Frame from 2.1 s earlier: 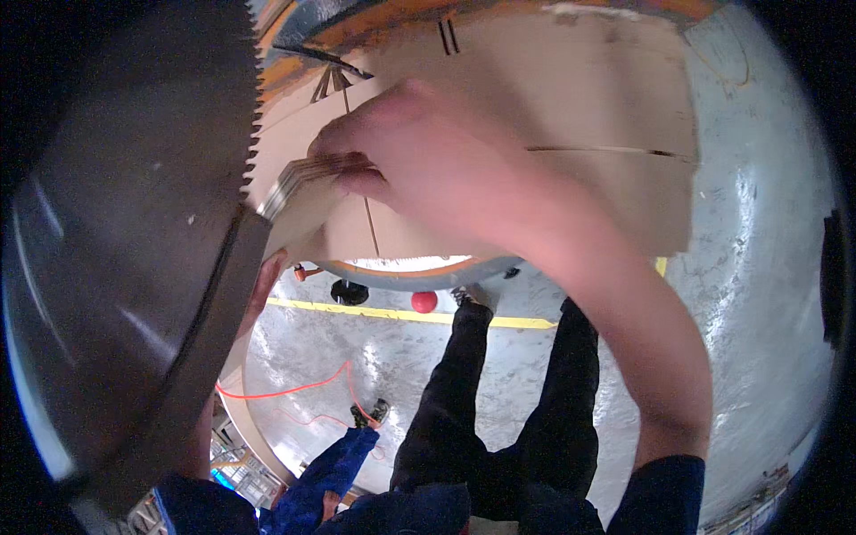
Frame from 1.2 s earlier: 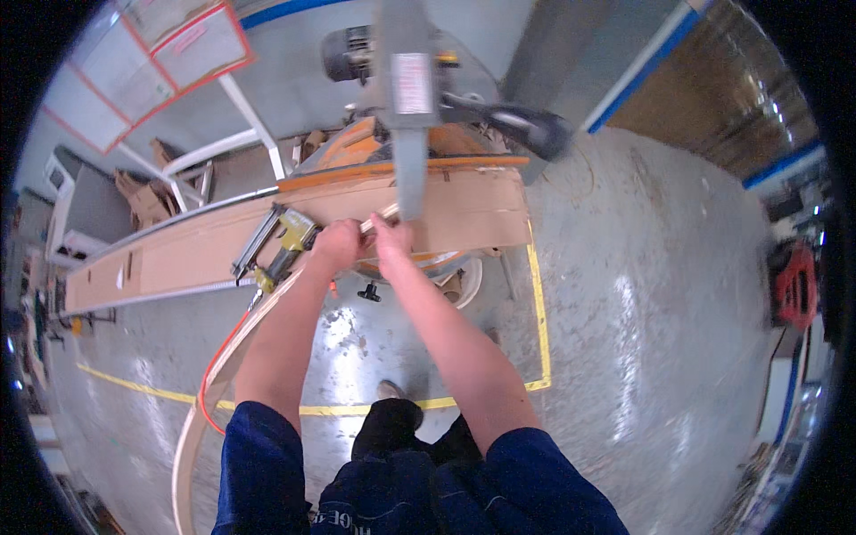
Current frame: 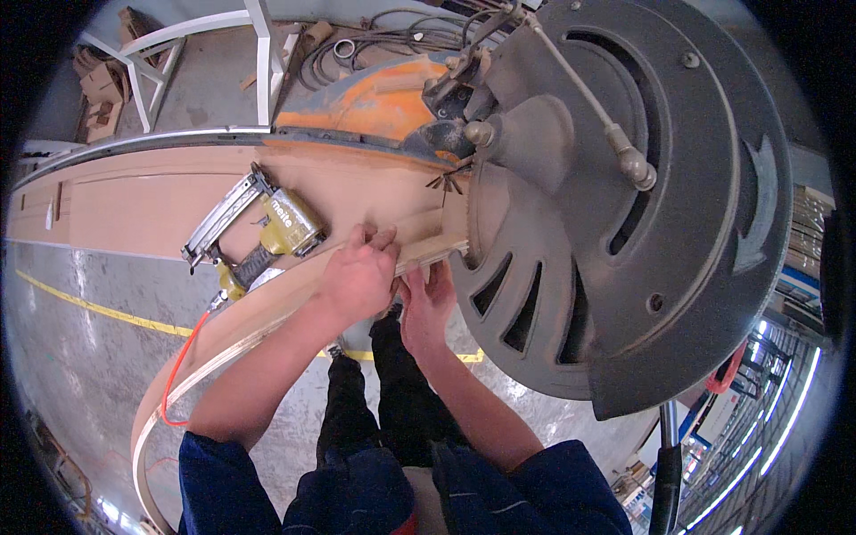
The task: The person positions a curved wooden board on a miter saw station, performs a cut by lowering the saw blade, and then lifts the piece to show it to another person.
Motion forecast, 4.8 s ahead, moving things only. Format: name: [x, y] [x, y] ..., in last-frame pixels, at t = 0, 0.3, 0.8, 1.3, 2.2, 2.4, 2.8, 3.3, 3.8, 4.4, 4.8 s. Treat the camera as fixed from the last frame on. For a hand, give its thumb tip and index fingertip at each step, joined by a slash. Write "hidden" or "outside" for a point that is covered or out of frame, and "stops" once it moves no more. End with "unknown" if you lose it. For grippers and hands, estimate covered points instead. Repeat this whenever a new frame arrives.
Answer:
long curved wooden board: [194, 358] [188, 367] [187, 357] [184, 379] [192, 360] [184, 364] [169, 401] [174, 380] [179, 376] [172, 387] [173, 384]
gray miter saw head with lever handle: [629, 201] [629, 201] [629, 201] [629, 201] [629, 201] [629, 201] [629, 201] [629, 201] [651, 252] [626, 245] [625, 246]
left hand: [391, 275]/[393, 247] [392, 266]/[391, 238] [380, 254]/[378, 235] [383, 258]/[380, 235] [378, 261]/[381, 233] [378, 261]/[387, 230] [389, 264]/[386, 234] [390, 260]/[379, 240] [390, 258]/[380, 240] [390, 257]/[384, 239] [390, 256]/[387, 229]
right hand: [413, 264]/[427, 242] [409, 264]/[419, 240] [683, 266]/[679, 249] [619, 96]/[611, 96] [599, 83]/[594, 88] [590, 77]/[584, 80] [631, 68]/[632, 75] [720, 217]/[702, 213] [647, 421]/[633, 368] [610, 420]/[601, 372] [608, 421]/[599, 371]

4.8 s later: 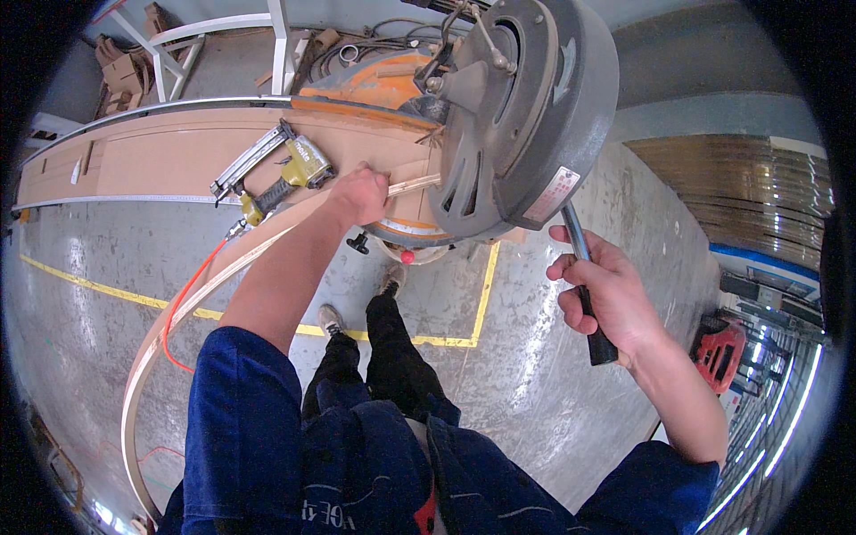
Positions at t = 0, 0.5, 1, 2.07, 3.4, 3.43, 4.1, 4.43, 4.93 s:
gray miter saw head with lever handle: [538, 115] [537, 118] [536, 121] [534, 126] [530, 133] stops
right hand: [570, 270]/[556, 238] [567, 273]/[554, 239] [563, 274]/[555, 238] [557, 280]/[551, 241] [546, 284]/[544, 245] [546, 284]/[544, 245] [540, 286]/[540, 248] [538, 288]/[538, 250] [534, 291]/[537, 252]

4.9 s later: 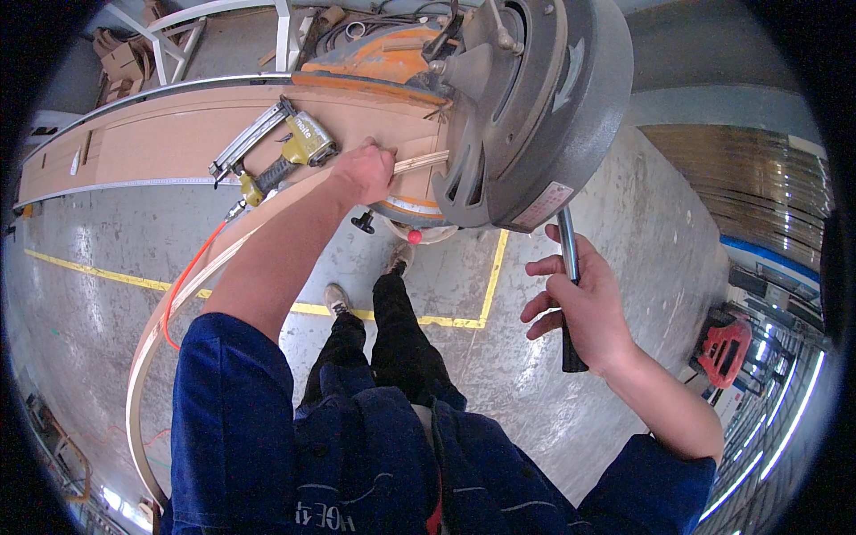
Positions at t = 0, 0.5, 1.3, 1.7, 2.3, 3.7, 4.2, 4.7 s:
gray miter saw head with lever handle: [544, 114] [543, 116] [541, 117] [540, 117] [537, 120] [534, 123] stops
right hand: [548, 279]/[552, 237] [544, 280]/[548, 238] [540, 281]/[544, 240] [537, 282]/[543, 239] [532, 284]/[540, 240] [523, 287]/[534, 241] stops

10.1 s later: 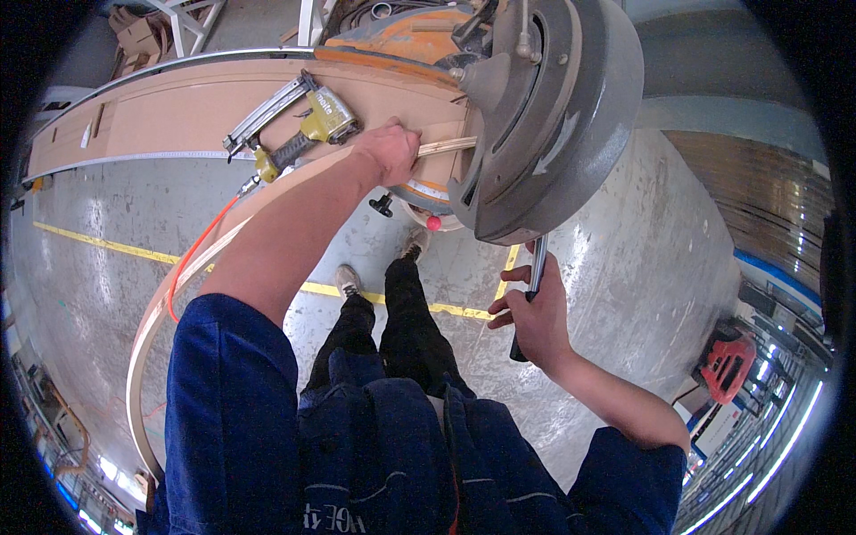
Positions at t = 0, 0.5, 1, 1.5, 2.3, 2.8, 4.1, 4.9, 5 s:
long curved wooden board: [186, 265] [187, 266] [186, 266] [184, 268] [186, 266] [199, 253] [201, 246] [210, 234] [210, 227]
gray miter saw head with lever handle: [551, 122] [550, 123] [548, 123] [541, 123] [566, 109] [663, 119] [595, 52] stops
small wooden offcut: hidden hidden hidden hidden hidden hidden [437, 128] [485, 147] [486, 176]
left hand: [411, 159]/[412, 142] [411, 161]/[411, 146] [411, 160]/[410, 145] [413, 159]/[407, 150] [410, 161]/[408, 148] [406, 159]/[410, 136] [385, 151]/[382, 132] stops
right hand: [515, 295]/[527, 245] [510, 294]/[528, 244] [508, 295]/[524, 246] [497, 289]/[515, 249] [544, 288]/[549, 244] [648, 231]/[635, 251] [628, 49]/[625, 29] [503, 165]/[502, 157] [501, 196]/[493, 197]

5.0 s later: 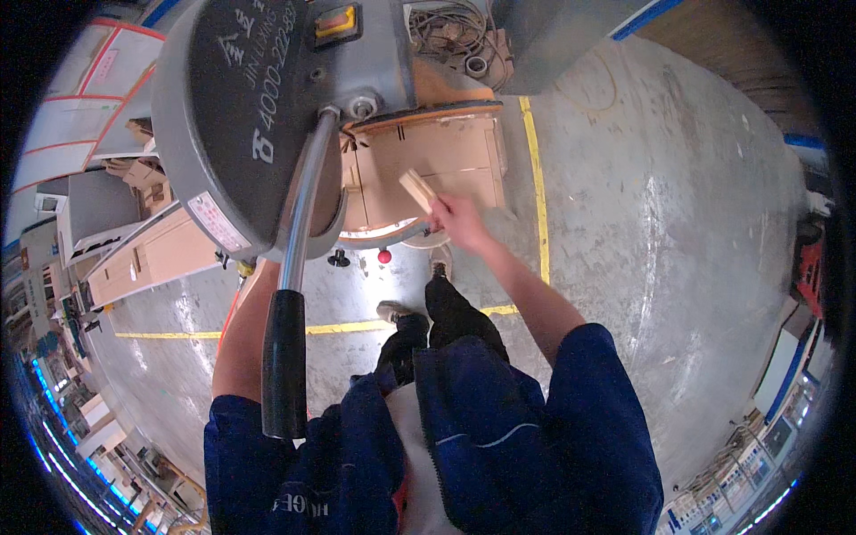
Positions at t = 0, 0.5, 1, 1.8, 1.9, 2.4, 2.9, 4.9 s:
long curved wooden board: [230, 314] [239, 295] [227, 351] [235, 352] [235, 352] [224, 386] [236, 352] [224, 387]
small wooden offcut: [420, 191] [436, 267] hidden hidden hidden hidden hidden hidden
left hand: [318, 221]/[313, 203] [312, 232]/[308, 212] [285, 266]/[280, 238] [308, 386]/[299, 379] [319, 396]/[314, 392] [294, 397]/[292, 392] [266, 397]/[250, 389] [289, 388]/[294, 389]
right hand: [431, 207]/[431, 210] [442, 267]/[440, 271] [441, 275]/[443, 283] [416, 291]/[425, 292] [406, 293]/[416, 292] [290, 266]/[276, 248] [291, 261]/[295, 255] [290, 261]/[289, 252]

